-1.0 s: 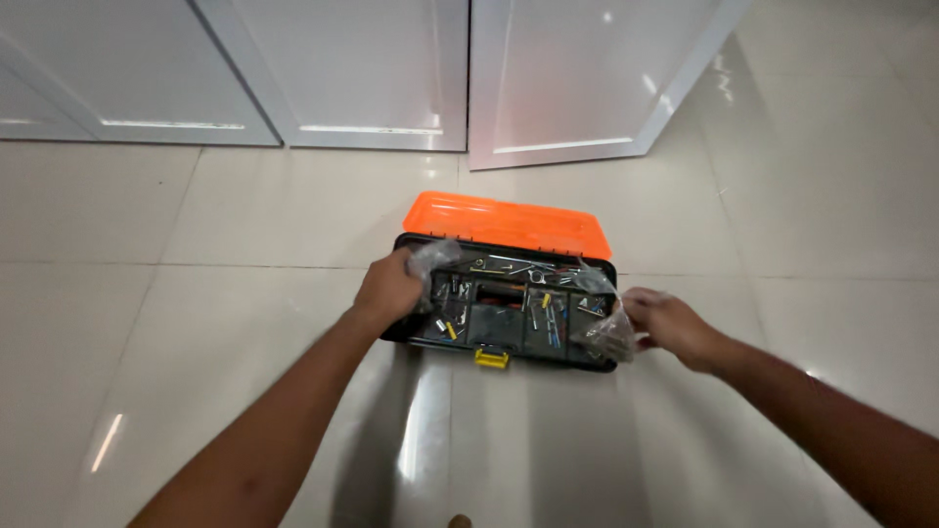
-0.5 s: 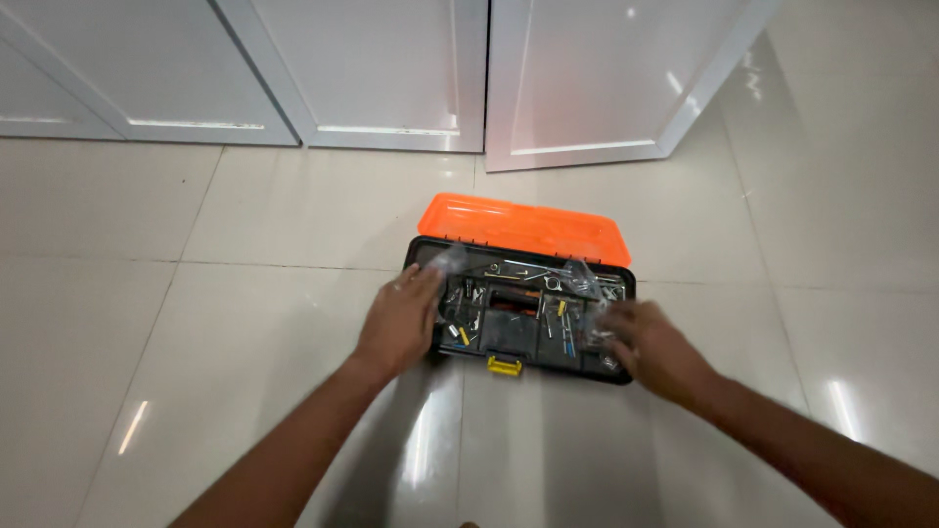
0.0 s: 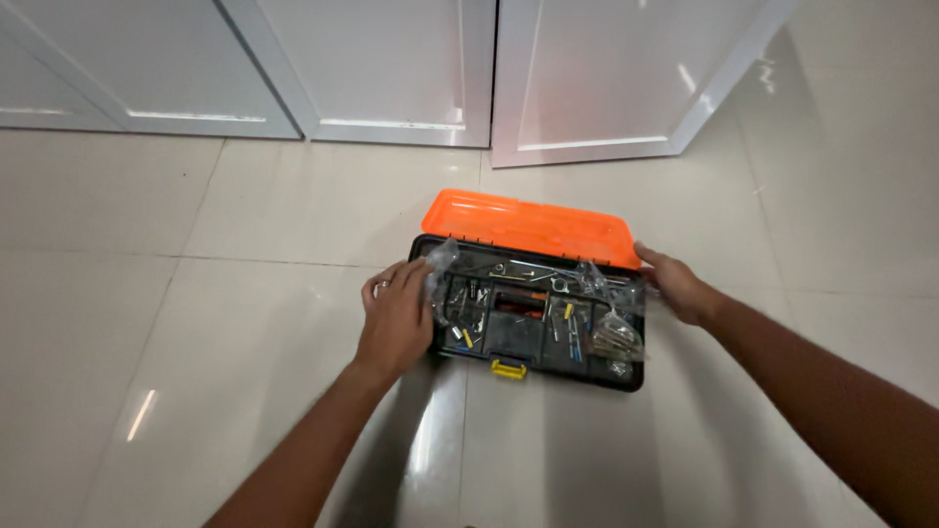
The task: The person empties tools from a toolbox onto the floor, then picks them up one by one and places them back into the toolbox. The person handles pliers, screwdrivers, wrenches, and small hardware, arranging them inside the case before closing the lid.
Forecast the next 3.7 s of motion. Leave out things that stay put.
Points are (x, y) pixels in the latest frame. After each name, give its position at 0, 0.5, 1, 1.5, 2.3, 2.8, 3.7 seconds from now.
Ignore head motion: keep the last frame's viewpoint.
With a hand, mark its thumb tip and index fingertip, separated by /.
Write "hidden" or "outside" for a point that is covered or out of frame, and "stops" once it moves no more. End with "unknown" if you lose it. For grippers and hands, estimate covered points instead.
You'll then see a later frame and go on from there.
black toolbox with orange lid: (531, 289) (526, 269) (526, 300) (528, 294) (530, 295) (535, 286) (529, 305)
clear plastic bag of dark hardware: (437, 279) (425, 298) hidden hidden hidden hidden hidden
left hand: (424, 299)/(431, 267) (398, 257)/(391, 241) (401, 232)/(400, 207) (512, 340)/(508, 249) (514, 319)/(503, 243) (521, 321)/(504, 242) (526, 191)/(513, 278)
right hand: (642, 244)/(625, 260) (661, 218)/(623, 234) (645, 300)/(642, 270) (556, 429)/(556, 405) (542, 347)/(521, 361) (545, 352)/(518, 358) (627, 229)/(586, 310)

